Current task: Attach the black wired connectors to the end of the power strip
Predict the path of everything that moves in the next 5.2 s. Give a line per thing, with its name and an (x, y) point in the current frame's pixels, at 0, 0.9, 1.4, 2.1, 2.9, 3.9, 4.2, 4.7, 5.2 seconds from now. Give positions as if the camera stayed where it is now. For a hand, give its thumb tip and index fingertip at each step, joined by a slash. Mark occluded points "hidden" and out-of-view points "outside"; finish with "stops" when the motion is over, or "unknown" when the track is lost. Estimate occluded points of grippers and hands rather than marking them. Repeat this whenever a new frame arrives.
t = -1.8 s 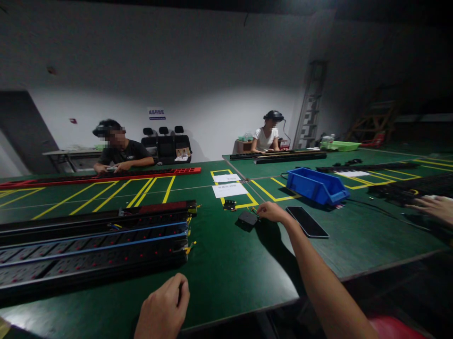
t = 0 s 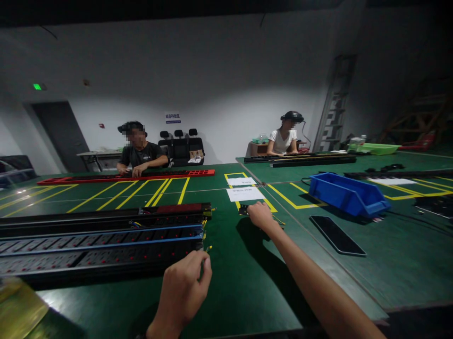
left hand: (205, 261)/(208, 266) (210, 235)/(213, 232) (206, 239)/(206, 239) (208, 241)/(203, 245) (206, 242)/(201, 245) (205, 243)/(202, 248) (206, 242)/(204, 248) (208, 250)/(202, 252) (205, 249)/(203, 252)
right hand: (252, 212)/(251, 215) (212, 230)/(214, 231) (213, 248)/(210, 248) (212, 248)/(211, 251) (212, 249)/(211, 251) (213, 249)/(210, 251) (212, 248)/(210, 251) stops

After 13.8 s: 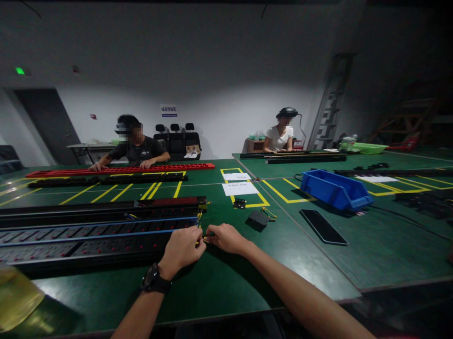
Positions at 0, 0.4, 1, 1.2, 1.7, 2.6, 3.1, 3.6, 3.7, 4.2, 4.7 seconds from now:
right hand: (207, 240)/(207, 236) (206, 240)/(207, 237) (206, 240)/(207, 237) (206, 240)/(207, 237) (207, 240)/(207, 236) (207, 240)/(207, 236) (207, 240)/(207, 237) (207, 240)/(207, 236) (207, 239)/(207, 236) (209, 238)/(209, 235) (264, 198)/(263, 201)

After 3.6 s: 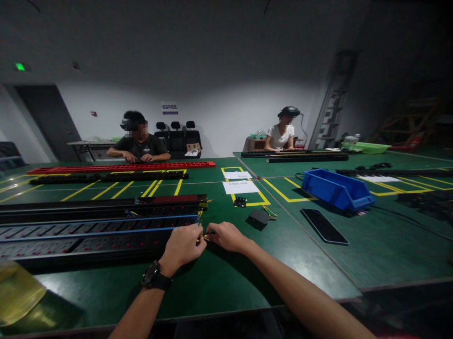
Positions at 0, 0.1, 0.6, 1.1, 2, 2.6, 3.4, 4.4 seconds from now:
small black connector block: (240, 202) (240, 202) (240, 202) (240, 202) (234, 212) (220, 230) (211, 233) (209, 235)
right hand: (207, 238)/(208, 234) (207, 237)/(208, 234) (209, 236)/(209, 233) (264, 197)/(264, 199) (231, 207)/(232, 208) (225, 226)/(215, 224) (210, 241)/(210, 237) (207, 240)/(205, 236)

